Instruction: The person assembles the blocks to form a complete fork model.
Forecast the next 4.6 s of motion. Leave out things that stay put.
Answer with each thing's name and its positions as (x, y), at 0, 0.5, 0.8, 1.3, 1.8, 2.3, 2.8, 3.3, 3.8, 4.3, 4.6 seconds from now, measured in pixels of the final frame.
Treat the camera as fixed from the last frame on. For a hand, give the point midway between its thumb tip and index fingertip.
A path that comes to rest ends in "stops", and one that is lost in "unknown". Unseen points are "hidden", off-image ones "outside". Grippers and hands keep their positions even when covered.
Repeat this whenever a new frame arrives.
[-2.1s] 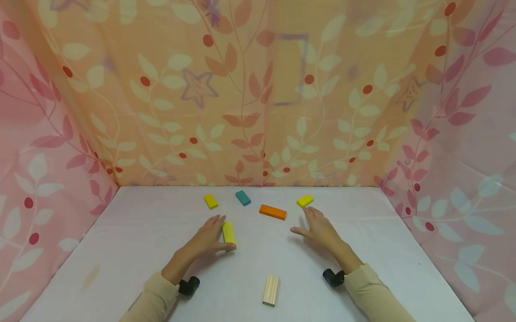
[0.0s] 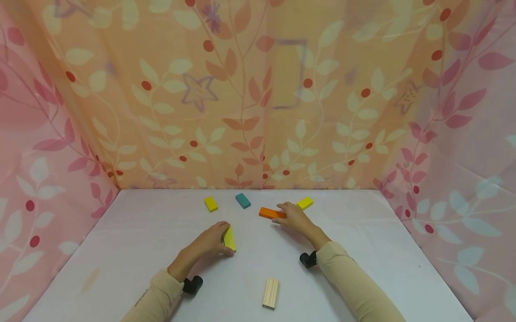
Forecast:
long yellow block: (230, 239) (229, 239) (229, 238) (229, 238) (230, 240) (238, 238) (251, 236) (261, 235) (267, 238) stops
left hand: (231, 241) (230, 241) (230, 241) (230, 241) (231, 241) (240, 240) (253, 237) (264, 238) (269, 240) stops

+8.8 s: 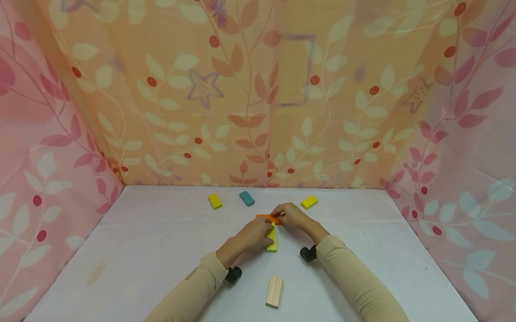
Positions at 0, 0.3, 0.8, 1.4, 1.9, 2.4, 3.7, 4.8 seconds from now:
right hand: (274, 219) (273, 219) (273, 219) (274, 220) (280, 225) (280, 234) (270, 291) (269, 301)

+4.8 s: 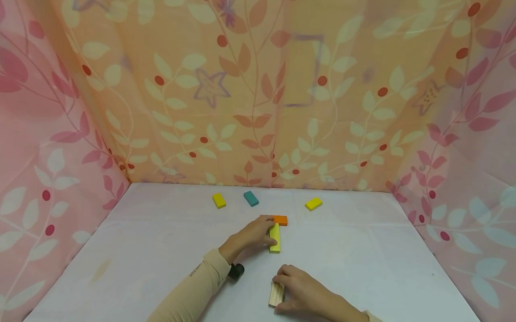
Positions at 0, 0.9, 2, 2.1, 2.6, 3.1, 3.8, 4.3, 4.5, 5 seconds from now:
natural wood block: (277, 292) (277, 293) (277, 279) (277, 277) (278, 265) stops
right hand: (272, 301) (272, 301) (274, 285) (274, 283) (273, 270) (272, 268) (272, 268) (271, 268) (274, 264) (287, 234)

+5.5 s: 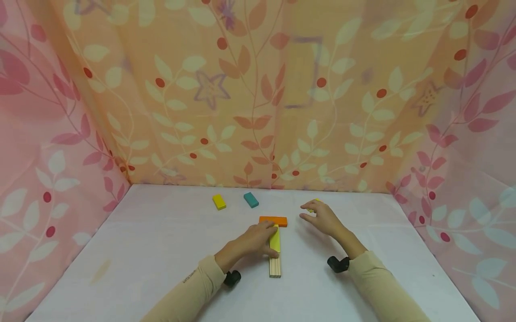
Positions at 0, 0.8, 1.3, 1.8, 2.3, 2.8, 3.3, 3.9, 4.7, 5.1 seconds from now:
short yellow block: (313, 206) (313, 205) (313, 205) (313, 205) (313, 205) (313, 205) (309, 203) (303, 197) (293, 200) (289, 203)
right hand: (300, 213) (310, 205) (310, 207) (311, 207) (310, 206) (310, 207) (308, 205) (299, 200) (289, 201) (285, 205)

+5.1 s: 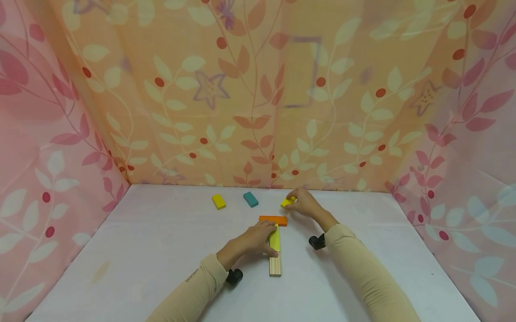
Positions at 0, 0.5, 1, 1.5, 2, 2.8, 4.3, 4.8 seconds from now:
short yellow block: (289, 202) (286, 206) (285, 209) (285, 210) (285, 210) (284, 212) hidden hidden
right hand: (285, 205) (282, 209) (282, 212) (282, 212) (283, 212) (272, 202) (249, 200) (250, 203)

